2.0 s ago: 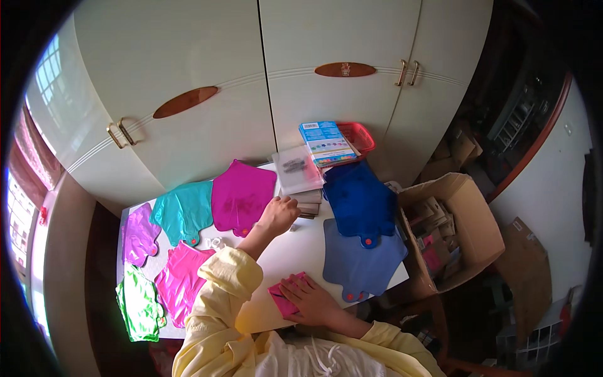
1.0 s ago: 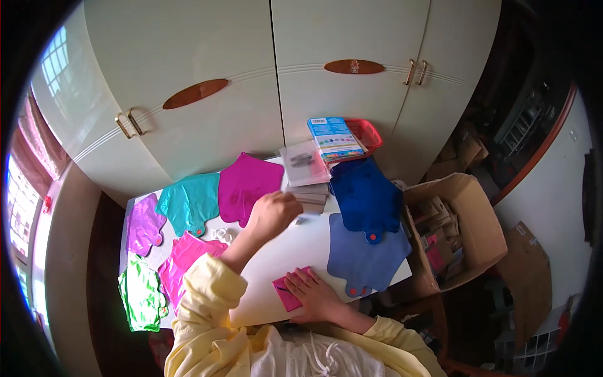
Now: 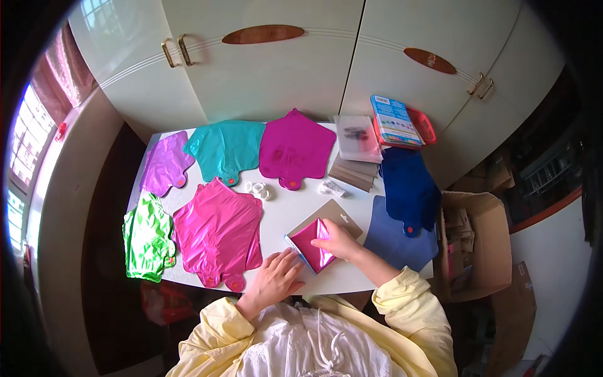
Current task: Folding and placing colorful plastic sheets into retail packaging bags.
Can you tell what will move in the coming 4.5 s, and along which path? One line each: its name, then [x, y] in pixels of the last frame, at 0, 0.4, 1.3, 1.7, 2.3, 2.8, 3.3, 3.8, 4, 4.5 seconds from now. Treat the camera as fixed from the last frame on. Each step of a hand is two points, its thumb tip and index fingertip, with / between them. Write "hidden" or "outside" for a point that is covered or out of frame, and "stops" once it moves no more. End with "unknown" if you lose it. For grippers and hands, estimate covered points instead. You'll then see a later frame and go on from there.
small white ribbon coil: hidden hidden hidden hidden [262, 189] [287, 206] [296, 210] [310, 220] [314, 228] hidden
left hand: [302, 283]/[302, 262] [306, 287]/[313, 263] [308, 292]/[316, 262] [315, 299]/[323, 270] [324, 301]/[326, 268] [322, 301]/[327, 268] stops
right hand: [311, 240]/[317, 227] [310, 240]/[320, 229] [337, 256]/[312, 226] [328, 261]/[302, 234] [262, 189]/[265, 189] [286, 205]/[288, 204] [300, 212]/[301, 212] [318, 239]/[320, 222] [313, 234]/[309, 225] [316, 239]/[312, 232]

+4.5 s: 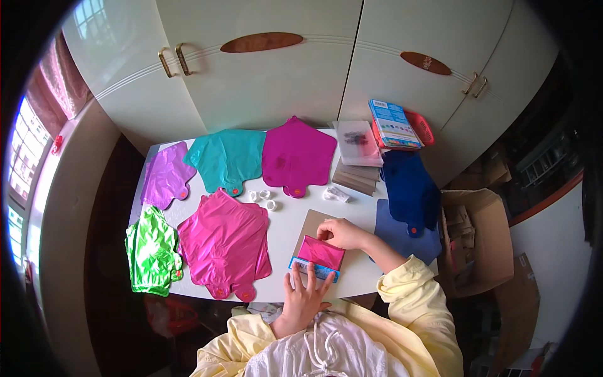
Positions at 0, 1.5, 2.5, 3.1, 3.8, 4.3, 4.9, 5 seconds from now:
folded pink foil balloon: [321, 254] [320, 253] [321, 252] [322, 251] [319, 262] [299, 261] [307, 265] [314, 268]
brown and blue backing card: [320, 245] [320, 245] [320, 245] [322, 243] [321, 255] [305, 255] [311, 257] [316, 261]
clear plastic packaging bag: hidden hidden hidden [356, 142] [344, 213] [349, 228] [348, 227] [337, 224]
left hand: [328, 305]/[335, 271] [327, 303]/[334, 271] [330, 302]/[334, 271] [316, 280]/[326, 268] [314, 287]/[324, 279] [296, 288]/[306, 275] [300, 290]/[311, 283] [306, 293]/[318, 286]
right hand: [323, 245]/[318, 238] [318, 250]/[314, 248] [336, 197]/[336, 192] [366, 170]/[360, 153] [339, 232]/[341, 223] [347, 233]/[343, 227] [338, 232]/[336, 228] [333, 236]/[330, 230]

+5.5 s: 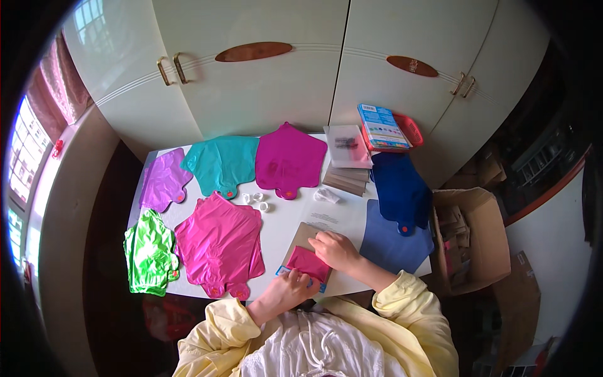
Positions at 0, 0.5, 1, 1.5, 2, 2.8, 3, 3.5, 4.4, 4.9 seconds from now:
folded pink foil balloon: [309, 263] [309, 254] [309, 253] [308, 247] [316, 240] [317, 237] [313, 240] [313, 241] [303, 234] [304, 239]
brown and blue backing card: [310, 255] [312, 247] [312, 246] [311, 239] [317, 233] [317, 227] [313, 228] [312, 230] [301, 222] [305, 226]
clear plastic packaging bag: [331, 223] [324, 225] [322, 227] [318, 223] [319, 222] [318, 215] [309, 215] [307, 218] [299, 219] [304, 223]
left hand: [302, 290]/[313, 282] [306, 281]/[318, 273] [305, 279]/[316, 271] [306, 272]/[318, 262] [308, 268]/[322, 255] [294, 259]/[291, 254] [293, 258]/[296, 255] [291, 258]/[292, 259] [296, 261]/[294, 258] [296, 259]/[298, 258]
right hand: [317, 247]/[315, 243] [317, 244]/[316, 240] [311, 238]/[315, 239] [320, 234]/[322, 227] [326, 263]/[320, 252] [332, 260]/[325, 262] [329, 263]/[324, 264] [332, 257]/[325, 250] [325, 260]/[322, 256] [316, 262]/[319, 262]

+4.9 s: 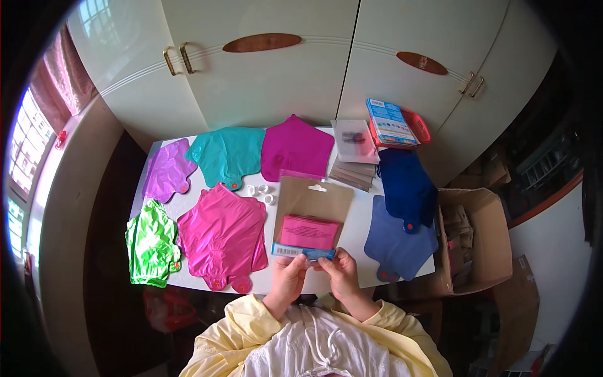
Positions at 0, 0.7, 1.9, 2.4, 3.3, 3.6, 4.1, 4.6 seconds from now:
folded pink foil balloon: [309, 233] [306, 261] [306, 259] [316, 256] [310, 249] stops
brown and blue backing card: [311, 220] [315, 252] [316, 248] [320, 249] [309, 241] stops
clear plastic packaging bag: [310, 217] [311, 252] [313, 247] [318, 249] [308, 242] stops
thin translucent straw: hidden hidden hidden hidden hidden [372, 158] [341, 269] [309, 311]
left hand: [301, 253]/[302, 252] [284, 273]/[284, 271] [282, 269]/[282, 266] [292, 283]/[284, 288] [299, 281]/[307, 269] [303, 278]/[307, 268] [298, 275]/[300, 268] [297, 275]/[300, 267]
right hand: [321, 257]/[323, 257] [350, 236]/[345, 236] [346, 242]/[343, 237] [335, 226]/[336, 225] [362, 170]/[361, 171] [363, 171]/[363, 170] [342, 282]/[336, 272] [313, 327]/[304, 303]

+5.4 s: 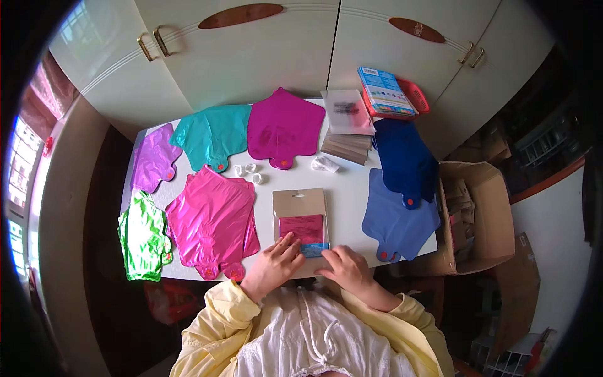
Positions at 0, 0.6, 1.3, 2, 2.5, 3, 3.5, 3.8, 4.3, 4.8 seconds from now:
folded pink foil balloon: [301, 230] [301, 230] [301, 230] [301, 230] [301, 230] [301, 230] [298, 239] [299, 239] [301, 252] [343, 283]
brown and blue backing card: [301, 222] [301, 222] [301, 222] [301, 222] [301, 222] [301, 222] [295, 232] [296, 230] [299, 242] [343, 276]
clear plastic packaging bag: [301, 223] [301, 223] [299, 225] [300, 225] [296, 232] [297, 232] [295, 234] [296, 230] [298, 235] [340, 257]
left hand: [294, 262]/[296, 256] [293, 263]/[296, 256] [323, 268]/[323, 265] [315, 268]/[311, 265] [271, 281]/[270, 268] [275, 268]/[272, 268] [279, 263]/[265, 256] [286, 262]/[273, 257] [279, 267]/[278, 260] [273, 283]/[279, 285]
right hand: [319, 273]/[325, 253] [325, 255]/[321, 243] [333, 255]/[323, 243] [330, 265]/[321, 244] [327, 277]/[322, 252] [325, 265]/[329, 257] [324, 257]/[323, 246] [325, 253]/[328, 236] [328, 258]/[328, 264] [361, 286]/[362, 282]

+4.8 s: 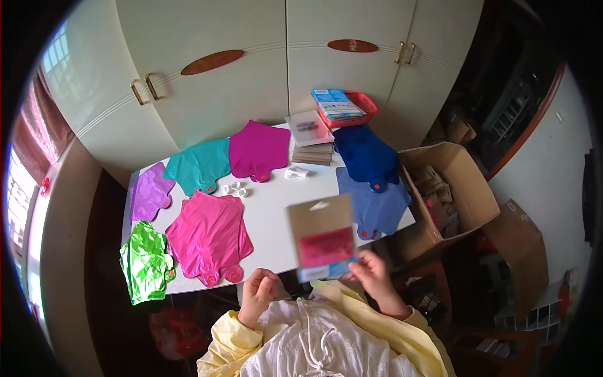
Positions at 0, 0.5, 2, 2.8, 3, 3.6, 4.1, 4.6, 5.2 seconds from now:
folded pink foil balloon: [326, 247] [470, 202] hidden hidden hidden hidden hidden hidden hidden
brown and blue backing card: [323, 238] [473, 197] hidden hidden hidden hidden hidden hidden hidden
clear plastic packaging bag: [323, 238] [472, 196] hidden hidden hidden hidden hidden hidden hidden
left hand: [269, 275]/[276, 277] [229, 276]/[238, 282] [362, 227]/[363, 213] [307, 207]/[301, 224] [286, 237]/[289, 249] [240, 295]/[236, 296] [183, 317]/[184, 320] [194, 323]/[195, 322] [143, 271]/[142, 277]
right hand: [350, 264]/[351, 261] [471, 224]/[470, 224] [404, 142]/[404, 142] [377, 176]/[373, 163] [307, 254]/[299, 235] [241, 315]/[238, 308] [230, 299]/[227, 293] [280, 195]/[277, 186] [306, 176]/[308, 172]

